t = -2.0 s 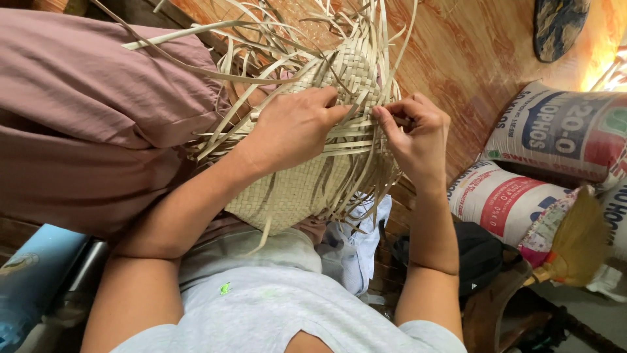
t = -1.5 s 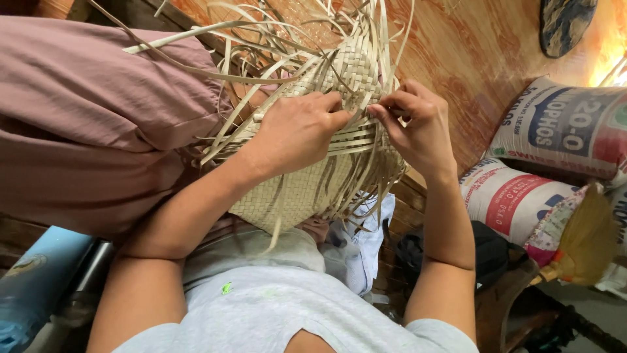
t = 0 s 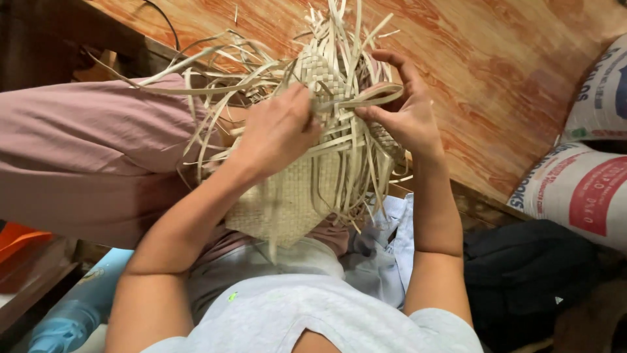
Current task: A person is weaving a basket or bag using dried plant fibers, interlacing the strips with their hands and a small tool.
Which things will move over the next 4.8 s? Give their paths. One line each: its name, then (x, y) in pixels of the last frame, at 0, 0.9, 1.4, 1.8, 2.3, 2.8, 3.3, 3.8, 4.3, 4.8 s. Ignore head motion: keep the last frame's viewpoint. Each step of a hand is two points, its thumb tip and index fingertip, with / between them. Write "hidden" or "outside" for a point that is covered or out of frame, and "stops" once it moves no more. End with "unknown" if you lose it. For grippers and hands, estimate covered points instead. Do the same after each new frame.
woven straw basket: (306, 155) (302, 149) (297, 151) (299, 151) (298, 132) (317, 47) (301, 53) (314, 71) (315, 88) (319, 96)
small metal weaving tool with pale handle: (318, 107) (162, 104) (342, 76) (327, 104) (323, 157) (425, 131) (461, 158) (394, 146) (358, 140) (354, 142)
left hand: (311, 115)/(302, 116) (182, 105)/(158, 96) (346, 97)/(326, 78) (337, 104)/(330, 106) (334, 133)/(350, 129) (425, 86)/(427, 85) (459, 123)/(472, 113) (417, 188)/(404, 126) (340, 152)/(365, 133) (339, 147)/(362, 139)
right hand: (357, 117)/(372, 53) (369, 115)/(377, 87) (344, 120)/(371, 65) (351, 100)/(348, 98) (339, 99)/(341, 102) (480, 82)/(475, 75) (390, 129)/(431, 115) (394, 132)/(409, 124) (376, 139)/(384, 131) (374, 143)/(383, 134)

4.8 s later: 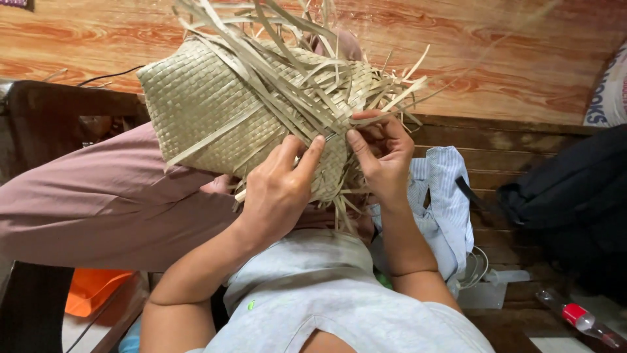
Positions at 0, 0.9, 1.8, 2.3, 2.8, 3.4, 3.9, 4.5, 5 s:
small metal weaving tool with pale handle: (315, 145) (317, 180) (319, 147) (323, 146) (323, 147) (323, 156) (338, 163) (326, 157) (322, 166)
left hand: (302, 156)/(322, 139) (352, 186)/(348, 149) (296, 165)/(325, 139) (312, 147)/(320, 155) (302, 151)/(320, 146) (319, 159)/(329, 153) (342, 169)/(350, 154) (327, 156)/(339, 147) (327, 159)/(342, 146)
right hand: (349, 133)/(356, 119) (349, 131)/(360, 122) (340, 137)/(373, 130) (338, 139)/(368, 127) (351, 133)/(371, 127) (344, 155)/(367, 142) (509, 73)/(510, 89) (368, 137)/(367, 131) (368, 146)/(369, 145)

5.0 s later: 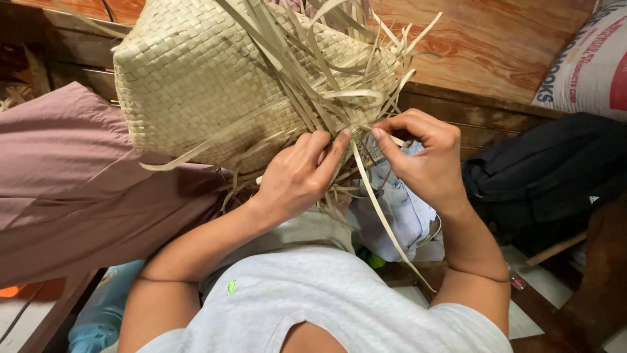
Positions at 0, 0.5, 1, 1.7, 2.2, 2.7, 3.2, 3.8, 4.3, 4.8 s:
woven straw basket: (245, 83) (243, 84) (248, 87) (246, 87) (251, 89) (255, 90) (263, 74) (284, 78) (266, 81) (267, 72)
small metal weaving tool with pale handle: (321, 154) (321, 149) (313, 162) (323, 153) (325, 153) (326, 163) (330, 157) (330, 102) (295, 87) (226, 167)
left hand: (328, 146)/(347, 131) (320, 152)/(346, 132) (319, 158)/(341, 142) (318, 157)/(344, 137) (318, 158)/(344, 139) (309, 158)/(323, 140) (322, 146)/(336, 141) (354, 98)/(361, 98) (326, 85)/(323, 97) (254, 177)/(249, 180)
right hand: (376, 132)/(377, 131) (371, 134)/(372, 135) (369, 144)/(371, 143) (365, 147)/(366, 143) (366, 141)/(371, 138) (365, 120)/(366, 118) (416, 100)/(413, 103) (368, 87)/(378, 107) (348, 95)/(350, 107) (384, 67)/(407, 54)

